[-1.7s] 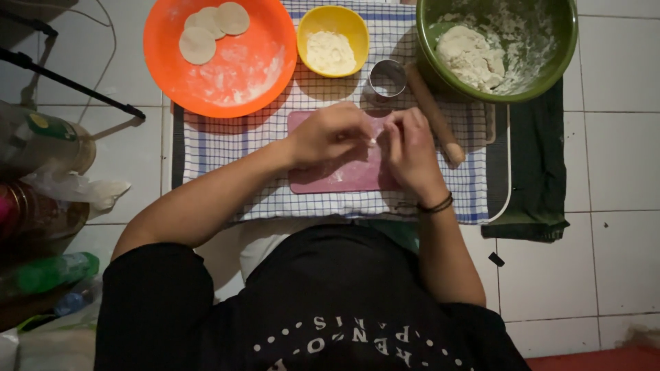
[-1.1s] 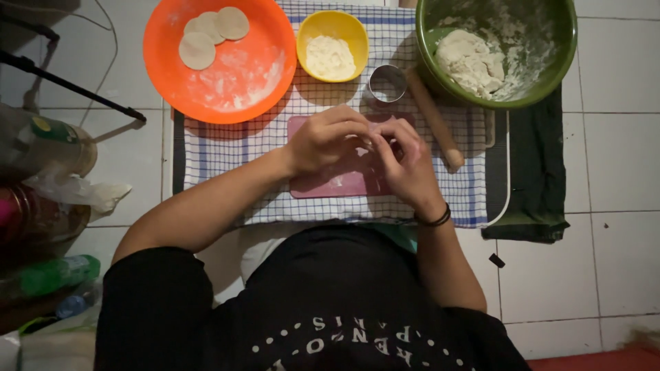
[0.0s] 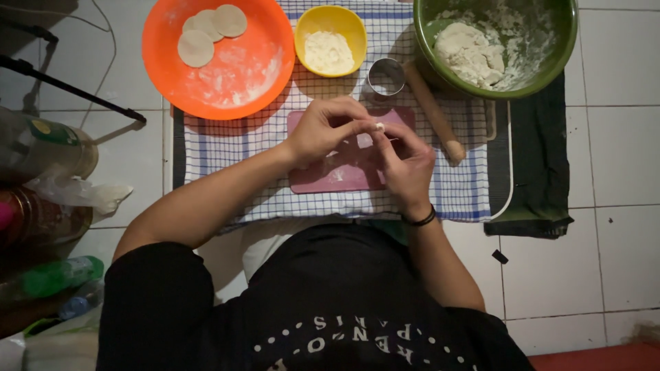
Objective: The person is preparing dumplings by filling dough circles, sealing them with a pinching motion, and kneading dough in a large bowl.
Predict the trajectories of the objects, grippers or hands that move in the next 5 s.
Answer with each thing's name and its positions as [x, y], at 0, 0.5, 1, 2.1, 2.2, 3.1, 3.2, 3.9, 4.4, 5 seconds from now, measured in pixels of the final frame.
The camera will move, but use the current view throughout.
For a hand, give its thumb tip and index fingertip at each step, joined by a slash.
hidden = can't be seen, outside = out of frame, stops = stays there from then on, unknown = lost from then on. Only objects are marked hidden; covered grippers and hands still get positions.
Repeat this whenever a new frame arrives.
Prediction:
left hand: [371, 128]/[372, 125] [377, 125]/[376, 124] [374, 116]/[375, 99] [375, 122]/[375, 116] [374, 120]/[374, 114] [375, 130]/[376, 126] [374, 128]/[378, 120] [371, 126]/[371, 126] [371, 121]/[373, 114] [374, 124]/[374, 119]

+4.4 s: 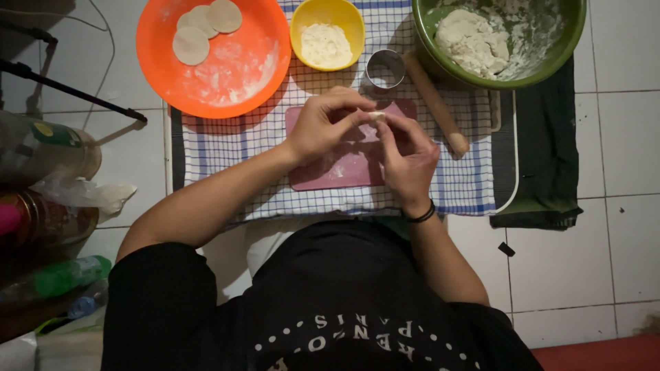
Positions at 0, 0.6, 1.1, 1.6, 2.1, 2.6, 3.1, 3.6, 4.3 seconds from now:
small flattened dough piece: [375, 114] [379, 119] [378, 123] [377, 120] [377, 116] [374, 123] [373, 117] [376, 122] [374, 130]
left hand: [372, 116]/[374, 109] [374, 119]/[375, 114] [374, 123]/[374, 120] [372, 113]/[373, 112] [376, 118]/[377, 101] [372, 115]/[371, 123] [373, 117]/[377, 108] [371, 116]/[372, 117] [373, 124]/[374, 117]
right hand: [377, 123]/[381, 116] [372, 128]/[381, 112] [373, 126]/[375, 125] [364, 131]/[378, 111] [376, 119]/[376, 118] [368, 126]/[367, 127] [366, 125]/[371, 123] [359, 127]/[372, 113] [360, 130]/[361, 135]

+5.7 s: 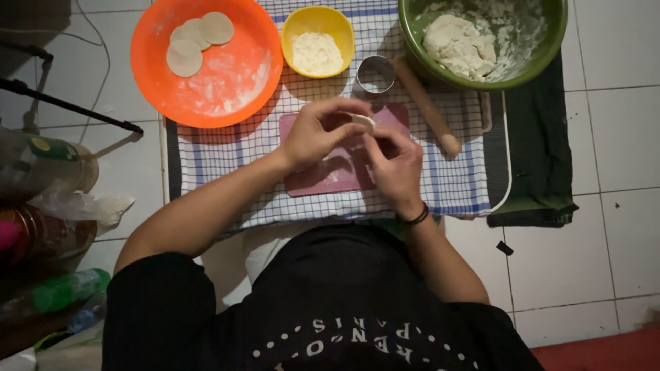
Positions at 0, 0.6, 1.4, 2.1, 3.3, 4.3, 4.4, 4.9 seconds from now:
small flattened dough piece: [364, 122] [358, 129] [359, 123] [401, 111] [383, 101] stops
left hand: [372, 129]/[374, 109] [365, 132]/[365, 120] [375, 103]/[381, 100] [424, 78]/[430, 70] [464, 22]/outside outside outside outside
right hand: [362, 136]/[364, 136] [374, 142]/[372, 130] [414, 100]/[415, 90] [443, 72]/[442, 60] [513, 4]/[513, 2] outside outside outside

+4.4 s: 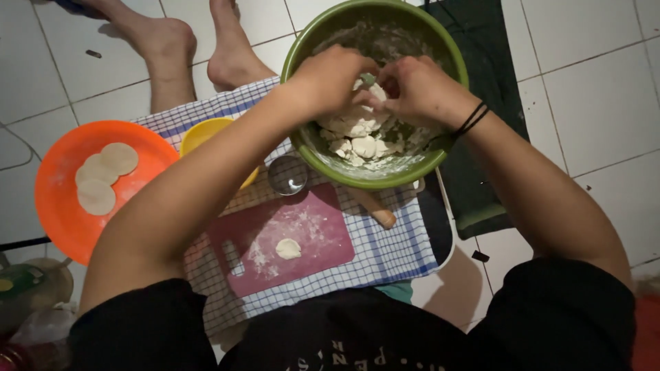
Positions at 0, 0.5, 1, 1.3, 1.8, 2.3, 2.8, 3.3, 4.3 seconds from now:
tiny pinch of dough: hidden hidden hidden hidden [392, 77] [388, 88] [382, 88] [378, 98] hidden
left hand: [364, 103]/[369, 78] [367, 102]/[365, 91] [353, 99]/[365, 92] [357, 98]/[363, 91] [383, 105]/[376, 85] [339, 96]/[342, 92] [348, 107]/[354, 95] [370, 98]/[366, 97] [345, 105]/[346, 98]
right hand: [373, 103]/[390, 100] [370, 102]/[387, 102] [395, 102]/[385, 103] [405, 92]/[392, 81] [391, 87]/[389, 72] [395, 96]/[388, 81] [394, 101]/[379, 81] [381, 106]/[378, 91] [392, 103]/[385, 89]

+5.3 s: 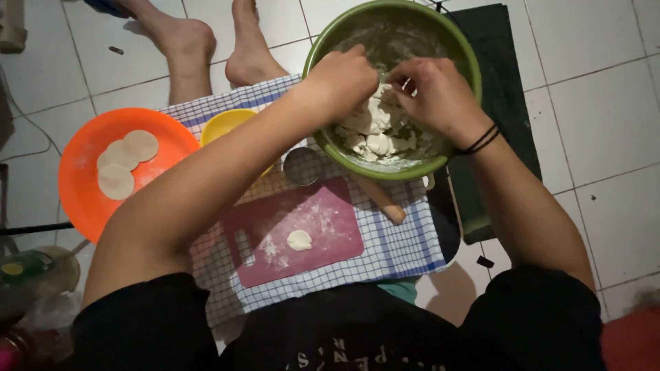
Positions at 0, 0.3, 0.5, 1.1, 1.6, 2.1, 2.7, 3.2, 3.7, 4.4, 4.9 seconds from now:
tiny pinch of dough: hidden hidden hidden [386, 90] [396, 85] [315, 209] hidden hidden hidden hidden hidden
left hand: [356, 93]/[353, 92] [355, 126]/[354, 109] [354, 130]/[357, 107] [351, 113]/[354, 99] [355, 102]/[354, 98] [280, 219]/[277, 221] [291, 255]/[282, 239] [291, 248]/[284, 234] [291, 250]/[287, 233] [290, 269]/[283, 244] [295, 270]/[288, 234]
right hand: [397, 94]/[391, 81] [397, 92]/[392, 78] [397, 92]/[393, 77] [395, 96]/[389, 82] [397, 88]/[400, 77] [323, 213]/[315, 202] [296, 254]/[291, 254] [307, 247]/[296, 245] [288, 258]/[286, 253] [290, 244]/[284, 258] [287, 237]/[272, 234]

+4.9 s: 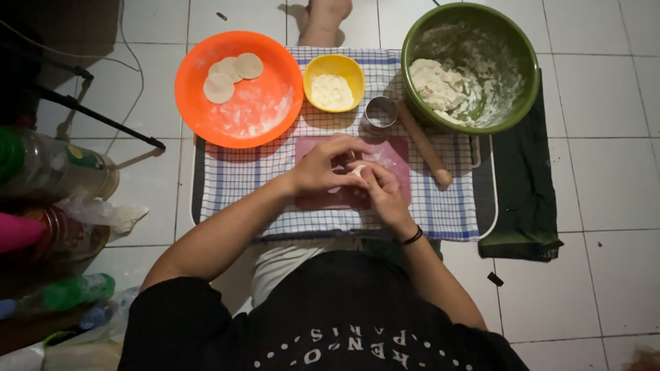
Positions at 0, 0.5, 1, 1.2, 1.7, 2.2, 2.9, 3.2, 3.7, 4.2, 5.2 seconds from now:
small flattened dough piece: [358, 172] [370, 171] [371, 169] [368, 171] [375, 169] [378, 160] [363, 176] [363, 170] [363, 171] [366, 168] [362, 165]
left hand: [366, 187]/[371, 152] [359, 188]/[370, 151] [356, 151]/[365, 141] [359, 156]/[367, 144] [358, 149]/[364, 144] [360, 146]/[367, 140] [355, 150]/[362, 142] [353, 149]/[360, 143] [357, 155]/[363, 146] [357, 156]/[364, 146] [355, 156]/[358, 140]
right hand: [360, 165]/[346, 163] [364, 169]/[353, 168] [357, 172]/[354, 159] [359, 168]/[351, 165] [377, 161]/[359, 171] [379, 155]/[366, 145] [358, 168]/[346, 184] [364, 168]/[351, 162] [373, 165]/[354, 161] [374, 165]/[363, 152] [354, 182]/[368, 142]

